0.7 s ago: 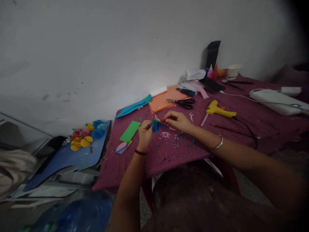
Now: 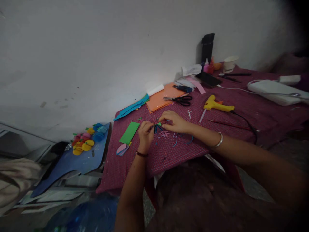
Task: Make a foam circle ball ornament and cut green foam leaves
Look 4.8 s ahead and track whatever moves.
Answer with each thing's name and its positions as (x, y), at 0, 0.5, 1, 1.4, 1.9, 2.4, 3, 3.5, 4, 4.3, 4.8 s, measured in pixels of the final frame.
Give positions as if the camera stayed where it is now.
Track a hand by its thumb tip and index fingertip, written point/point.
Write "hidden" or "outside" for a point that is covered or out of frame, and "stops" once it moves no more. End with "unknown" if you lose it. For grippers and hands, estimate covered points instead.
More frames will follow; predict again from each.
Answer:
blue and pink foam ball ornament: (157, 128) (160, 129) (164, 132) (165, 135) (165, 137) (162, 132) (156, 124) stops
left hand: (154, 126)/(156, 128) (160, 129)/(158, 132) (164, 133)/(161, 136) (164, 135)/(162, 136) (164, 137)/(162, 137) (161, 133)/(159, 134) (155, 124)/(152, 128) (156, 125)/(153, 130) (153, 124)/(151, 130) (154, 124)/(151, 130) (156, 125)/(154, 128)
right hand: (162, 126)/(160, 124) (162, 120)/(166, 126) (162, 123)/(165, 126) (164, 125)/(167, 125) (161, 126)/(164, 126) (164, 115)/(166, 117) (162, 124)/(163, 124) (162, 123)/(164, 125) (162, 123)/(163, 121) (163, 123)/(163, 122) (160, 125)/(162, 124)

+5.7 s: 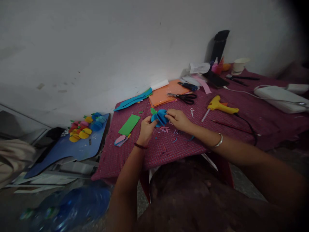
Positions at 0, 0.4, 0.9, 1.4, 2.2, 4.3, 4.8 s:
blue and pink foam ball ornament: (160, 118) (160, 118) (160, 116) (164, 119) (133, 104) (116, 116) (116, 116)
left hand: (160, 119)/(156, 123) (161, 119)/(157, 122) (158, 119)/(156, 123) (160, 121)/(161, 122) (128, 110)/(129, 113) unknown
right hand: (165, 116)/(169, 120) (167, 116)/(165, 114) (167, 118)/(165, 116) (166, 119)/(165, 120) (166, 116)/(165, 118) (180, 134)/(178, 138) unknown

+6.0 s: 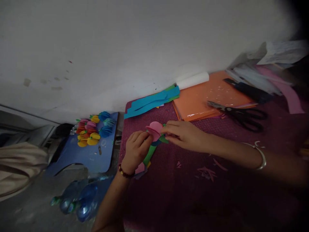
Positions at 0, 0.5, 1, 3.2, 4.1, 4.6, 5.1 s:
blue and pink foam ball ornament: (156, 133) (159, 142) (162, 143) (128, 133) stops
green foam rectangle: (150, 153) (150, 153) (150, 153) (150, 153) (150, 153) (150, 153) (149, 144)
left hand: (150, 140)/(154, 139) (156, 140)/(155, 143) (157, 141)/(155, 144) (82, 133)/(91, 138) (158, 104)/(155, 102) (165, 104)/(162, 100) (152, 134)/(150, 127)
right hand: (166, 137)/(160, 136) (167, 136)/(166, 139) (166, 134)/(165, 136) (243, 169)/(247, 174) (217, 167)/(215, 173) (215, 166)/(214, 173) (215, 167)/(212, 172)

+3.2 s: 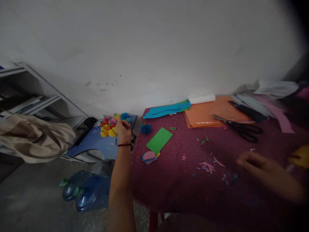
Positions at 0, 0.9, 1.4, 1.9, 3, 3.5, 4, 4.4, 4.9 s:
green foam rectangle: (159, 140) (159, 140) (159, 140) (157, 140) (168, 92) (169, 100) stops
left hand: (119, 117)/(122, 123) (172, 112)/(170, 110) (177, 112)/(175, 110) (164, 132)/(163, 127) (160, 96)/(163, 94) (166, 102)/(168, 98) (175, 104)/(173, 102) (182, 109)/(181, 106) (180, 108)/(179, 110)
right hand: (234, 159)/(238, 166) (216, 161)/(214, 165) (214, 160)/(213, 165) (214, 161)/(211, 165) (215, 161)/(213, 165) (214, 159)/(214, 166) (214, 160)/(214, 166) stops

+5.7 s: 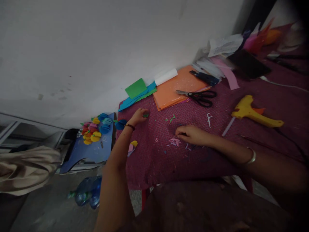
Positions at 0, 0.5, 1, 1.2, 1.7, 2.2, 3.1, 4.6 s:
green foam rectangle: (136, 88) (136, 88) (136, 89) (136, 89) (141, 88) (143, 80) (175, 144) (151, 153)
left hand: (144, 118)/(148, 111) (133, 97)/(134, 95) (139, 82)/(142, 79) (139, 80)/(140, 77) (139, 83)/(140, 84) (133, 86)/(135, 85) (158, 147)/(163, 144) (145, 161)/(145, 156)
right hand: (178, 136)/(178, 139) (181, 131)/(180, 136) (181, 131)/(181, 135) (180, 131)/(181, 136) (181, 131)/(181, 135) (178, 124)/(173, 122) (181, 138)/(172, 128) (252, 141)/(245, 135)

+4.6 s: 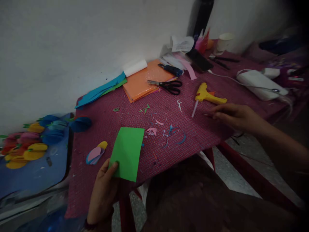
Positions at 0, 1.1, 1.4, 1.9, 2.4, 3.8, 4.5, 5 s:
green foam rectangle: (127, 153) (134, 148) (135, 133) (130, 126) (133, 130) (132, 150) stops
black-handled scissors: (165, 84) (165, 84) (165, 85) (167, 86) (164, 117) (163, 124) (162, 125) (160, 128)
left hand: (119, 163)/(118, 158) (122, 155)/(123, 152) (128, 139)/(121, 129) (127, 133)/(127, 128) (129, 138)/(128, 131) (128, 136)/(131, 136) stops
right hand: (214, 116)/(208, 114) (202, 98)/(199, 95) (174, 89)/(169, 82) (167, 95)/(163, 82) (173, 127)/(156, 116) (170, 133)/(153, 126) (167, 132)/(154, 126) (169, 135)/(154, 129)

